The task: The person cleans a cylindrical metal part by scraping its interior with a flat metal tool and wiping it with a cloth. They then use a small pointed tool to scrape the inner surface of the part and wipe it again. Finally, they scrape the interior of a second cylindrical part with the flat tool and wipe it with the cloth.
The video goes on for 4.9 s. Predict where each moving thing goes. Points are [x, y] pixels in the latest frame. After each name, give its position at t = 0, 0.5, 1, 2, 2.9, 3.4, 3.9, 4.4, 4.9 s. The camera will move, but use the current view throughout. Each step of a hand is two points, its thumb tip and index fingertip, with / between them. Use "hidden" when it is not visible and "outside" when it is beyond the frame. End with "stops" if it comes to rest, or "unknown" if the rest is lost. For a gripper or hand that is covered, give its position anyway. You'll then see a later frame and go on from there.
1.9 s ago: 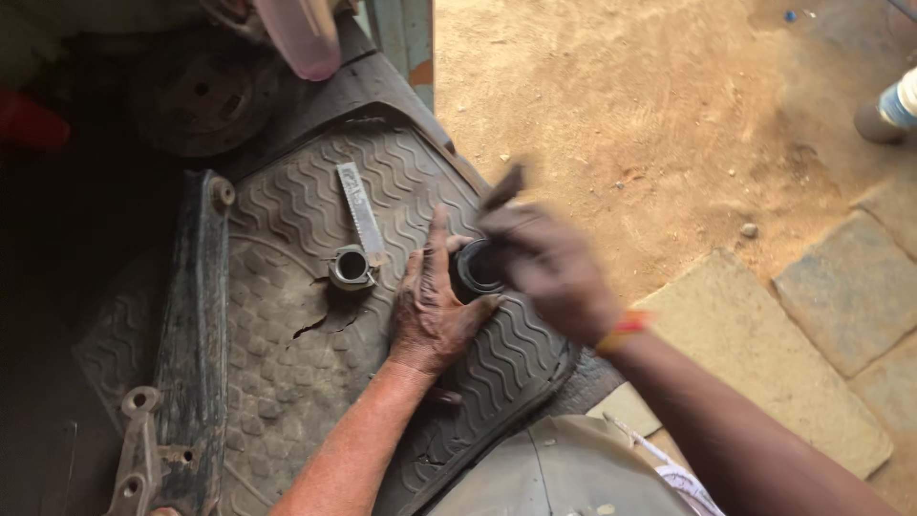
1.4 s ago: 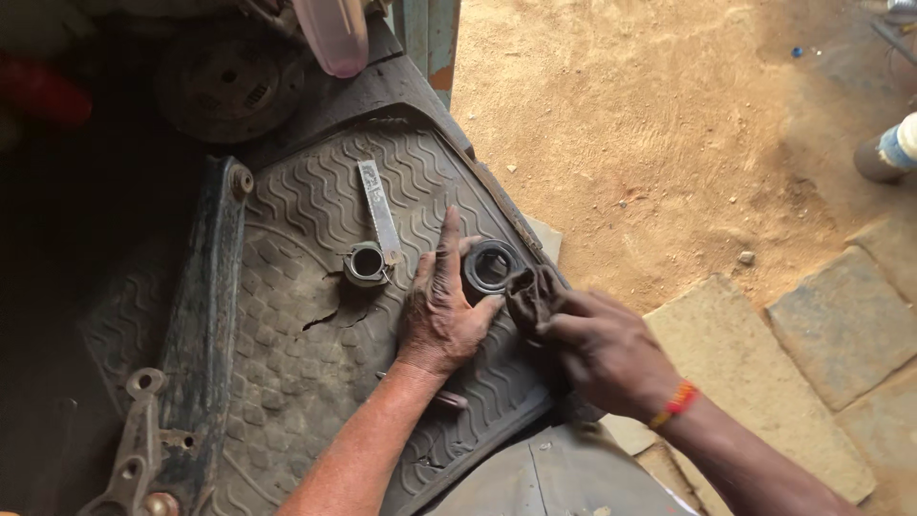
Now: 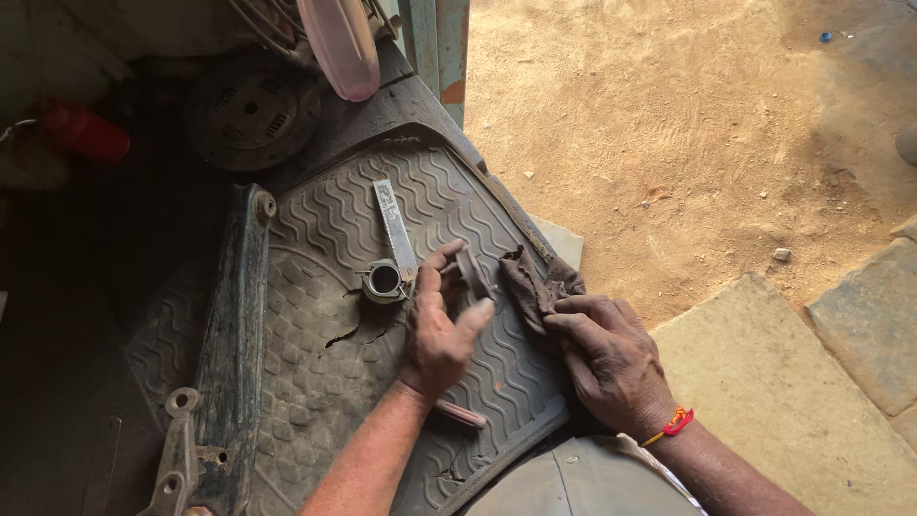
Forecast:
metal bearing ring with tabs: [468, 278] [460, 274] [464, 276] [476, 286] [484, 279] [486, 278] [487, 280] [488, 287] [479, 293]
dark dirty cloth: [539, 287] [542, 288] [542, 295] [524, 410] stops
left hand: [485, 305]/[463, 243] [421, 269]/[454, 238] [422, 266]/[464, 243] [437, 266]/[475, 249] [449, 277]/[472, 248] [457, 287]/[471, 247] [458, 285]/[470, 248] [513, 325]/[468, 246] [504, 318]/[478, 260]
right hand: [568, 341]/[552, 319] [567, 340]/[552, 318] [564, 346]/[548, 326] [486, 326]/[491, 252] [488, 318]/[501, 260] [493, 317]/[502, 253] [493, 317]/[504, 254] [490, 324]/[511, 268] [483, 330]/[510, 257]

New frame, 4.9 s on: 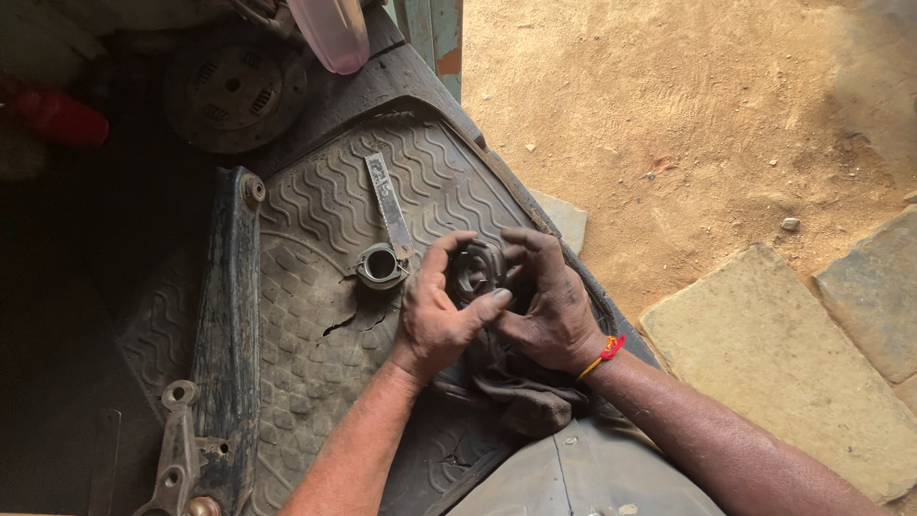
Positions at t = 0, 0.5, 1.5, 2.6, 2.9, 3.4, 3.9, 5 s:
cylindrical metal sleeve: [380, 267] [380, 267] [380, 267] [380, 267] [380, 267] [380, 267] [380, 267] [409, 326]
dark dirty cloth: [521, 393] [521, 393] [521, 393] [521, 393] [521, 393] [545, 393] [530, 386] [481, 394]
left hand: [503, 297]/[476, 237] [501, 302]/[484, 238] [496, 306]/[474, 235] [501, 307]/[447, 218] [503, 307]/[448, 218] [505, 306]/[453, 219] [470, 305]/[422, 248] [373, 323]/[408, 306]
right hand: [483, 309]/[509, 233] [489, 310]/[494, 238] [483, 308]/[497, 239] [495, 299]/[499, 221] [522, 312]/[552, 203] [556, 402]/[529, 346] [557, 350]/[552, 342] [456, 360]/[446, 311]

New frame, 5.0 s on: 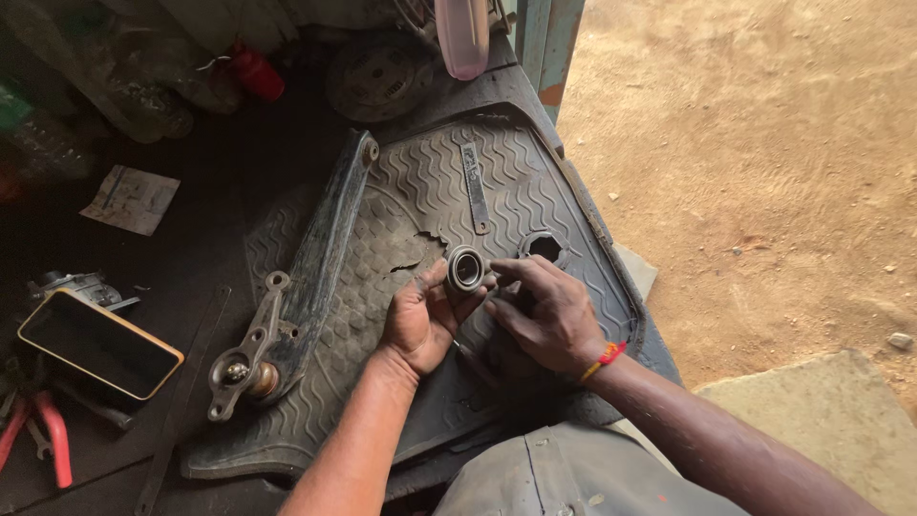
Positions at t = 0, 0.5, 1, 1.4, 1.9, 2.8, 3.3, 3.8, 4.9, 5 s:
cylindrical metal sleeve: [464, 271] [470, 270] [456, 259] [468, 264] [462, 263] [460, 261] [457, 263] [451, 257] [481, 273] [485, 276]
short flat metal blade: [474, 188] [474, 188] [474, 188] [474, 188] [474, 188] [474, 188] [474, 188] [504, 161] [560, 228] [551, 224]
left hand: [437, 262]/[468, 260] [455, 277]/[469, 253] [423, 252]/[466, 250] [449, 269]/[463, 246] [447, 272]/[457, 239] [439, 269]/[455, 241] [434, 265]/[455, 246] [439, 262]/[457, 247] [495, 266]/[487, 253] [497, 267]/[489, 254]
right hand: [493, 307]/[496, 265] [485, 297]/[490, 258] [487, 296]/[485, 266] [491, 288]/[488, 260] [491, 291]/[488, 257] [483, 294]/[489, 271] [484, 207]/[514, 195] [500, 180]/[511, 174] [520, 252]/[527, 240] [511, 254]/[524, 246]

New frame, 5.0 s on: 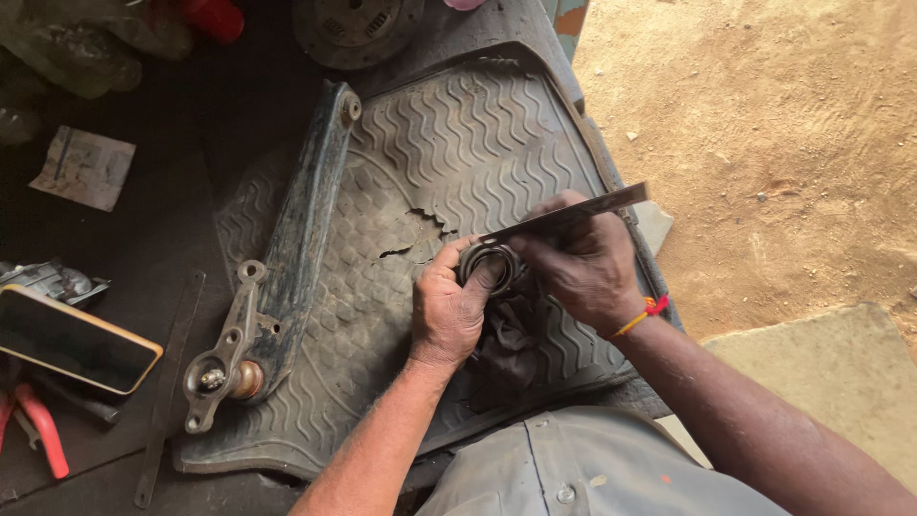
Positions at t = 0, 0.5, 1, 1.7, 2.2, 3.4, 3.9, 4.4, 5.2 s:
metal bearing ring with tabs: [549, 238] [549, 238] [549, 238] [549, 238] [549, 238] [549, 238] [549, 238] [515, 198] [495, 127]
cylindrical metal sleeve: [487, 268] [484, 277] [485, 275] [476, 274] [477, 275] [444, 244] [459, 238] stops
short flat metal blade: [565, 214] [532, 224] [524, 219] [504, 223] [508, 224] [556, 224] [582, 247] [589, 173] [528, 162]
left hand: [501, 261]/[491, 242] [499, 266]/[495, 246] [502, 272]/[501, 246] [502, 272]/[498, 251] [500, 270]/[499, 249] [426, 232]/[442, 227] [471, 242]/[443, 208] [464, 265]/[436, 205] [463, 265]/[441, 213]
right hand: [517, 246]/[531, 236] [497, 260]/[507, 249] [496, 260]/[507, 244] [481, 267]/[490, 251] [481, 264]/[494, 246] [510, 252]/[512, 245] [532, 271]/[536, 263] [534, 206]/[531, 200] [503, 201]/[503, 190]

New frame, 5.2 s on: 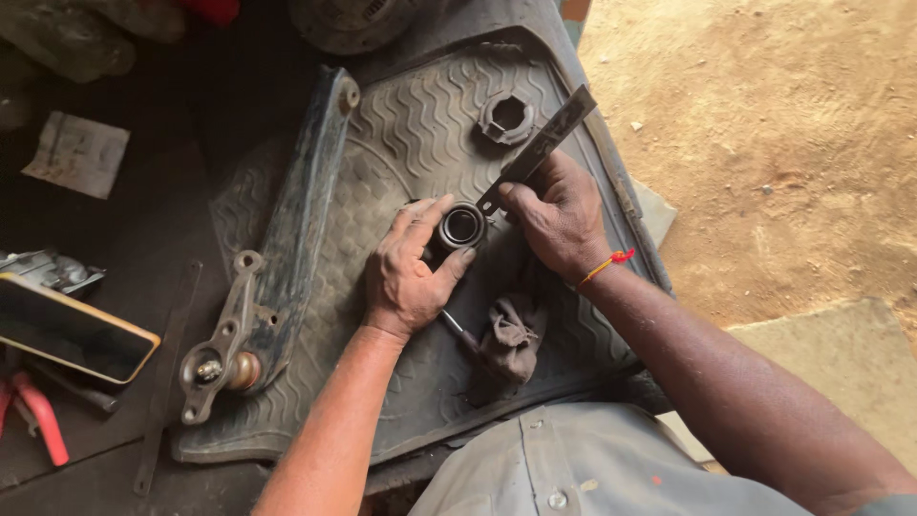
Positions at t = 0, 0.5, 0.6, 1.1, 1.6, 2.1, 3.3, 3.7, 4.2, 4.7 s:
short flat metal blade: [537, 149] [540, 162] [539, 165] [540, 175] [554, 186] [544, 204] [544, 242] [534, 246] stops
left hand: [469, 253]/[447, 200] [470, 249]/[449, 197] [468, 248]/[445, 196] [462, 251]/[434, 203] [465, 253]/[442, 206] [469, 251]/[441, 204] [469, 261]/[465, 205] stops
right hand: [511, 189]/[511, 177] [510, 201]/[514, 183] [504, 199]/[509, 181] [503, 201]/[512, 184] [517, 209]/[527, 196] [510, 229]/[515, 212] [506, 250]/[509, 238] [498, 250]/[498, 243] stops

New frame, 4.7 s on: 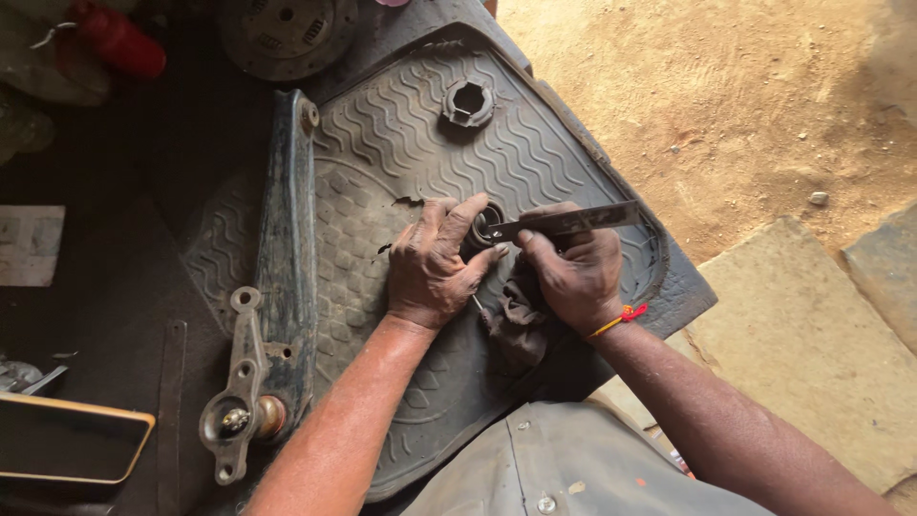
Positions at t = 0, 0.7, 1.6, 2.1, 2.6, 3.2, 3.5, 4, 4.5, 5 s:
short flat metal blade: [563, 222] [563, 213] [582, 188] [554, 184] [552, 187] [557, 182] [582, 185] [579, 186] [570, 179] [562, 174]
left hand: [502, 252]/[481, 197] [502, 252]/[480, 199] [498, 258]/[485, 204] [498, 263]/[488, 211] [500, 262]/[483, 216] [502, 262]/[482, 219] [502, 261]/[482, 209] [500, 262]/[483, 208] [501, 262]/[482, 218] [501, 263]/[482, 218]
right hand: [527, 234]/[525, 221] [531, 224]/[528, 214] [547, 208]/[543, 210] [526, 219]/[520, 201] [527, 221]/[522, 214] [526, 216]/[525, 215] [546, 205]/[541, 203] [543, 210]/[543, 205] [539, 210]/[541, 200] [533, 208]/[534, 201]

